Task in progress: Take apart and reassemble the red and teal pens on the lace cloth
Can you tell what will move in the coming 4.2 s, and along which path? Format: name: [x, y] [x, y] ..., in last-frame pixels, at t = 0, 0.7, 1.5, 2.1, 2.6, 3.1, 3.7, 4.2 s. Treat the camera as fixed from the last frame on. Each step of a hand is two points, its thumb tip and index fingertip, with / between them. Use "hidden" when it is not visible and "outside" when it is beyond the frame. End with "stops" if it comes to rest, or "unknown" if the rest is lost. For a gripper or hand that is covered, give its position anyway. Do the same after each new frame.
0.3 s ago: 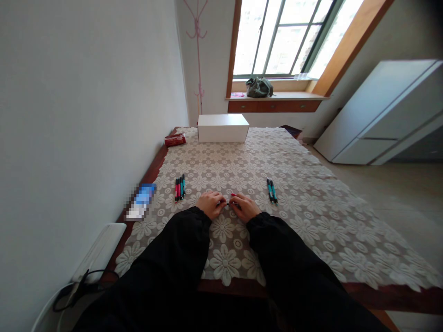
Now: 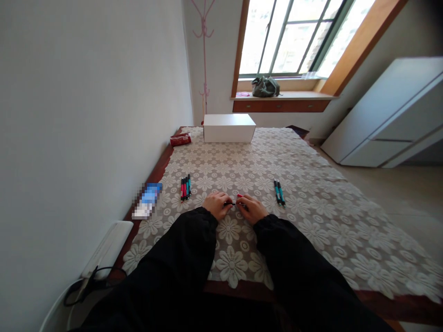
left hand: [232, 207]/[232, 204] [233, 207]/[233, 204] [229, 205]/[232, 203] [231, 207]/[233, 203] [231, 205]/[235, 202] [225, 201]/[229, 199] [230, 204]/[233, 202] [231, 205]/[234, 202]
right hand: [238, 206]/[236, 205] [238, 205]/[236, 206] [239, 204]/[238, 204] [241, 206]/[234, 200] [243, 200]/[240, 194] [249, 199]/[248, 199] [243, 204]/[240, 203] [242, 205]/[237, 203]

